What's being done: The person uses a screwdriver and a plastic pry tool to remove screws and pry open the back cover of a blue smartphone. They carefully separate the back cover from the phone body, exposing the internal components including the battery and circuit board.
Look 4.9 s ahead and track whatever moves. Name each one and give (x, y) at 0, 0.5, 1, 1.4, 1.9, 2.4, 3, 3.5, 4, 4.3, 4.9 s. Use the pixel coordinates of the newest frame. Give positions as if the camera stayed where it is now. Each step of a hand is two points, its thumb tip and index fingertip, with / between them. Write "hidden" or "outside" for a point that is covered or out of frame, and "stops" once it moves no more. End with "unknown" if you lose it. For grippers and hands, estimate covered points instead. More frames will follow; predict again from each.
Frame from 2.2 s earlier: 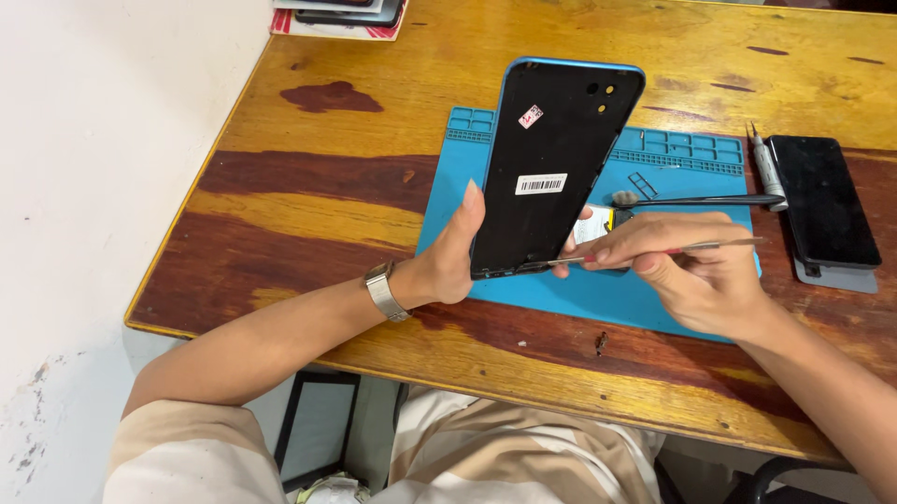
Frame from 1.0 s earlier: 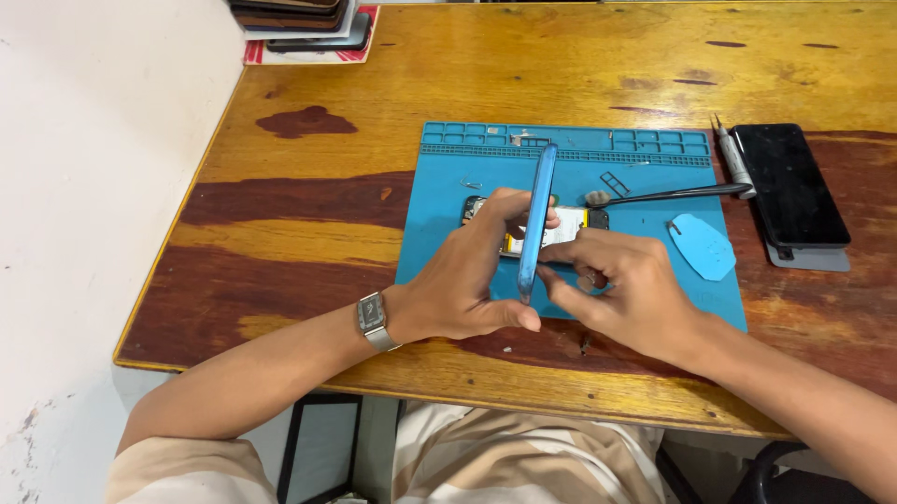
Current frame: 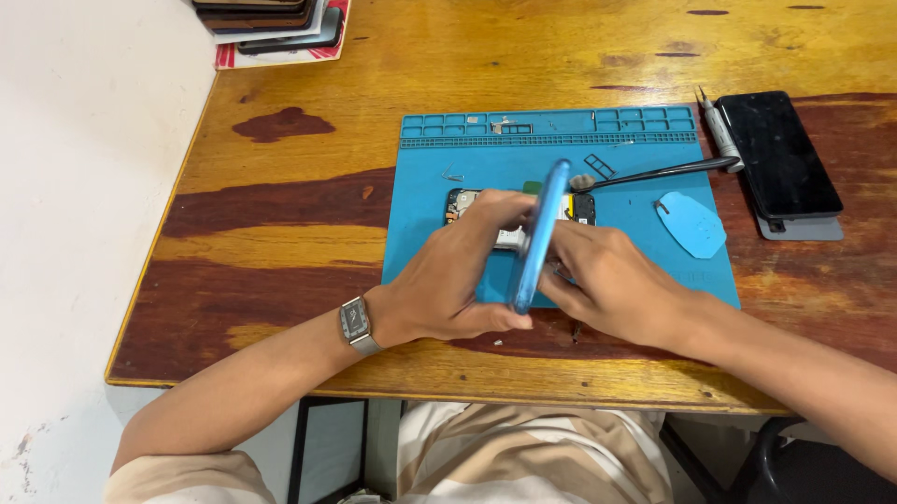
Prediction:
blue phone back cover with black inside: (541, 235) (493, 205) (437, 213) (445, 224) (477, 243) (460, 221) (471, 203) (476, 182) (489, 185) (503, 188) (510, 189)
red-handled metal pry tool: hidden hidden (596, 227) (605, 222) (585, 248) (582, 218) (570, 237) (561, 243) (582, 225) (578, 239) (582, 225)
left hand: (531, 332)/(527, 206) (481, 292)/(519, 247) (477, 306)/(522, 204) (496, 318)/(498, 193) (525, 332)/(517, 203) (503, 308)/(513, 196) (498, 290)/(509, 259) (480, 265)/(528, 219) (484, 269)/(520, 206) (501, 281)/(517, 187) (508, 280)/(520, 196)
right hand: (538, 283)/(539, 252) (536, 275)/(530, 264) (542, 248)/(540, 247) (554, 230)/(543, 234) (540, 240)/(540, 226) (545, 230)/(544, 224) (544, 238)/(543, 228) (538, 246)/(539, 238) (538, 243)/(532, 232) (531, 250)/(527, 230) (542, 248)/(534, 230)

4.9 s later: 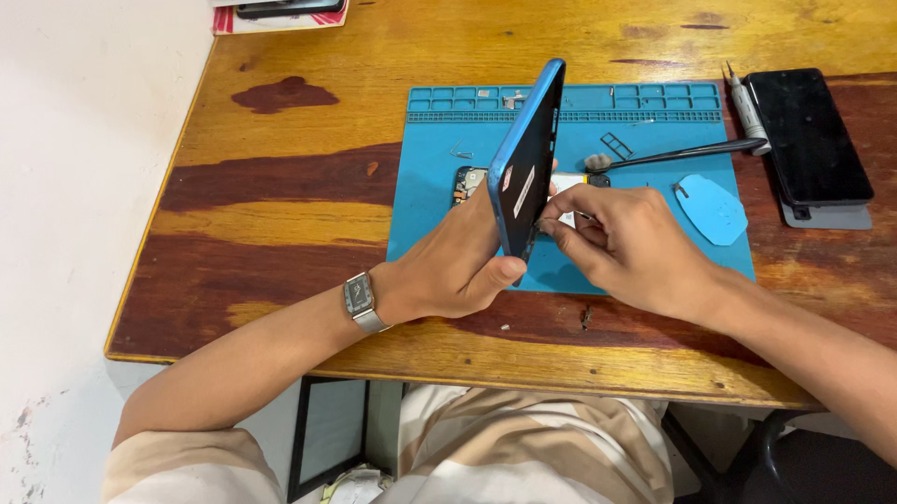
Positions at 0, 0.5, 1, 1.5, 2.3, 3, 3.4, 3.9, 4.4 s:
blue phone back cover with black inside: (526, 171) (509, 162) (491, 136) (503, 142) (516, 144) (557, 170) (553, 190) (535, 199) (522, 190)
red-handled metal pry tool: (599, 210) (603, 197) hidden hidden (636, 157) (575, 230) (569, 233) (582, 270) (577, 235)
small black phone part: (541, 224) (547, 214) (586, 165) (639, 182) (640, 192) stops
black-handled brush: (674, 154) (674, 154) (671, 164) (669, 172) (679, 170) stops
left hand: (522, 267)/(535, 179) (503, 248)/(542, 182) (471, 207)/(524, 152) (475, 212)/(525, 150) (444, 164)/(544, 158) (510, 198)/(525, 221) (499, 210)/(550, 190) (473, 212)/(560, 209) (466, 192)/(558, 192)
right hand: (556, 233)/(548, 214) (563, 223)/(562, 215) (600, 174)/(597, 156) (651, 191)/(647, 176) (649, 161)/(641, 156) (574, 244)/(563, 229) (573, 240)/(561, 230) (552, 272)/(549, 260) (560, 246)/(565, 230)

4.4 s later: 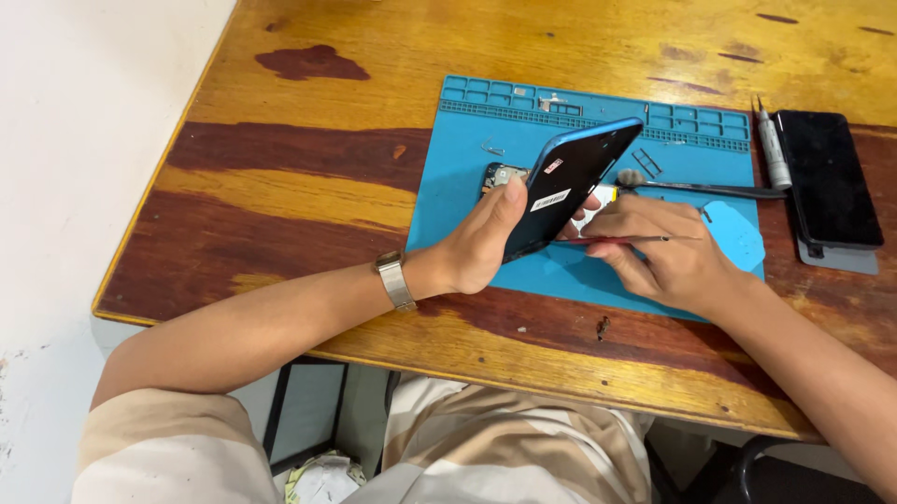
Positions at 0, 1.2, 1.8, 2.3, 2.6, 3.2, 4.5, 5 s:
blue phone back cover with black inside: (563, 188) (548, 172) (548, 173) (557, 192) (555, 192) (551, 182) (515, 156) (513, 153)
red-handled metal pry tool: (605, 239) (610, 240) (615, 245) (600, 251) (586, 273) (597, 254) (598, 239) (595, 239)
left hand: (514, 182)/(593, 195) (498, 142)/(585, 181) (492, 146)/(578, 174) (499, 159)/(588, 173) (502, 153)/(591, 191) (498, 143)/(586, 188) (447, 113)/(574, 159) (443, 110)/(570, 153)
right hand: (587, 249)/(595, 233) (579, 251)/(578, 243) (580, 256)/(578, 245) (585, 257)/(578, 246) (566, 280)/(553, 255) (576, 264)/(567, 250) (574, 245)/(567, 243) (569, 242)/(562, 241)

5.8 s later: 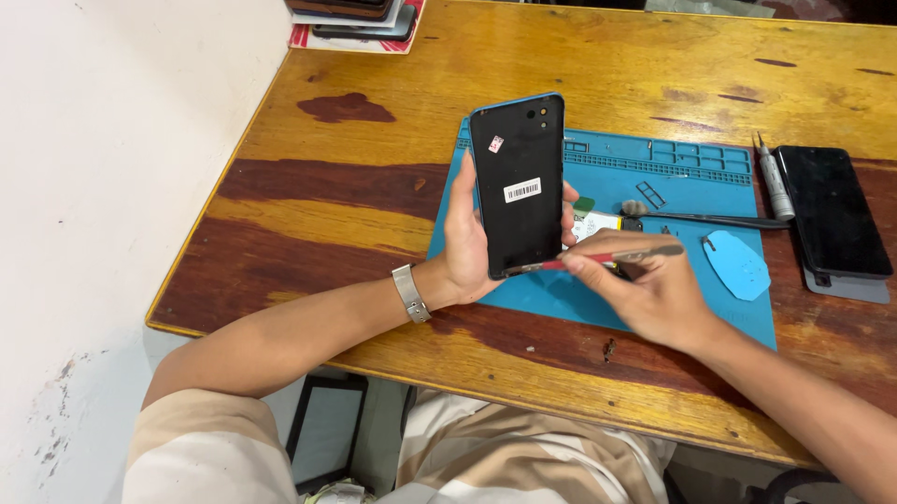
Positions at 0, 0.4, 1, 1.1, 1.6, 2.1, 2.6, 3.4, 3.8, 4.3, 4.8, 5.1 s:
blue phone back cover with black inside: (520, 185) (521, 183) (522, 182) (523, 186) (599, 295) (599, 306) (599, 307) (599, 306) (580, 216) (549, 238) (535, 248) (539, 258)
red-handled metal pry tool: (594, 259) (596, 255) (595, 258) (602, 263) (653, 234) (641, 239) (639, 240) (636, 243) (638, 248) (704, 220) (674, 232) (671, 239)
left hand: (463, 149)/(571, 190) (461, 148)/(571, 195) (462, 146)/(575, 191) (463, 151)/(573, 192) (569, 336)/(588, 252) (570, 350)/(597, 252) (571, 351)/(593, 254) (567, 349)/(600, 254) (529, 233)/(587, 227) (525, 186)/(583, 214) (509, 177)/(584, 211) (524, 198)/(576, 228)
right hand: (571, 266)/(565, 262) (575, 262)/(569, 261) (577, 265)/(569, 261) (575, 269)/(568, 267) (623, 238)/(616, 245) (613, 248)/(608, 249) (612, 250)/(605, 248) (609, 254)/(605, 253) (624, 235)/(622, 254) (703, 209)/(668, 216) (655, 223)/(636, 212) (654, 226)/(636, 218)

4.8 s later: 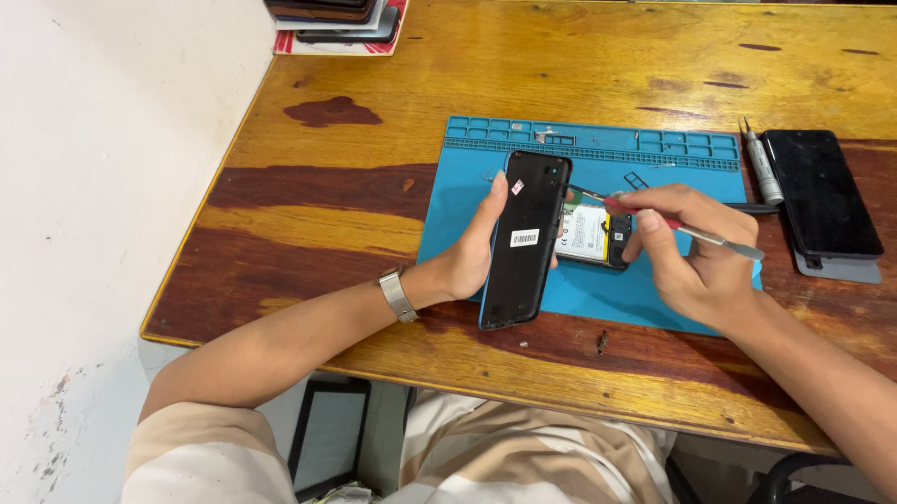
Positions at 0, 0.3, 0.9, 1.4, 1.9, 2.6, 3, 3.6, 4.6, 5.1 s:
blue phone back cover with black inside: (524, 241) (528, 251) (528, 254) (528, 255) (517, 241) (513, 237) (523, 252) (524, 259) (530, 264) (533, 263)
red-handled metal pry tool: (662, 221) (659, 228) (650, 232) (649, 231) (658, 225) (643, 229) (626, 234) (587, 240) (577, 224) (574, 221)
left hand: (495, 171)/(572, 202) (510, 191)/(566, 220) (517, 201)/(559, 221) (518, 204)/(560, 209) (484, 159)/(576, 203) (485, 147)/(583, 198) (501, 157)/(591, 172) (509, 168)/(590, 188) (517, 176)/(592, 195) (523, 176)/(590, 197)
right hand: (642, 212)/(624, 202) (642, 216)/(624, 208) (634, 221)/(618, 215) (634, 220)/(616, 213) (639, 219)/(632, 193) (623, 222)/(614, 196) (614, 233)/(604, 200) (586, 254)/(575, 219) (590, 252)/(576, 220) (591, 243)/(576, 214)

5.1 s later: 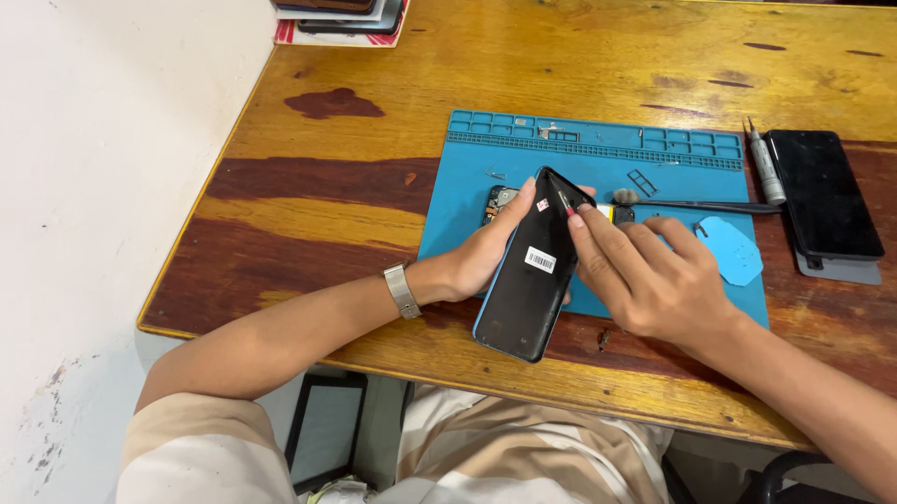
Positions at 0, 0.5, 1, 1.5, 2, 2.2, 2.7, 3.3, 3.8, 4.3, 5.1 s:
blue phone back cover with black inside: (535, 263) (532, 264) (550, 301) (560, 318) (574, 333) (576, 334) (577, 331) (558, 328) (527, 301) stops
red-handled metal pry tool: (577, 221) (577, 223) (615, 280) (624, 303) (619, 302) (614, 304) (613, 288) (606, 271) (643, 250) (665, 233) (620, 293)
left hand: (527, 176)/(593, 197) (526, 173)/(580, 225) (545, 225)/(590, 246) (551, 254)/(563, 218) (567, 287)/(591, 232) (573, 290)/(599, 245) (576, 275)/(581, 226) (572, 264)/(588, 237) (545, 210)/(584, 295) (542, 212)/(612, 238) (546, 210)/(587, 288)
right hand: (594, 243)/(580, 214) (584, 247)/(576, 217) (593, 253)/(593, 225) (594, 248)/(589, 221) (591, 255)/(589, 236) (584, 257)/(585, 236) (585, 252)/(593, 235) (591, 254)/(605, 234) (611, 233)/(612, 208) (633, 216)/(625, 205) (604, 263)/(578, 213)

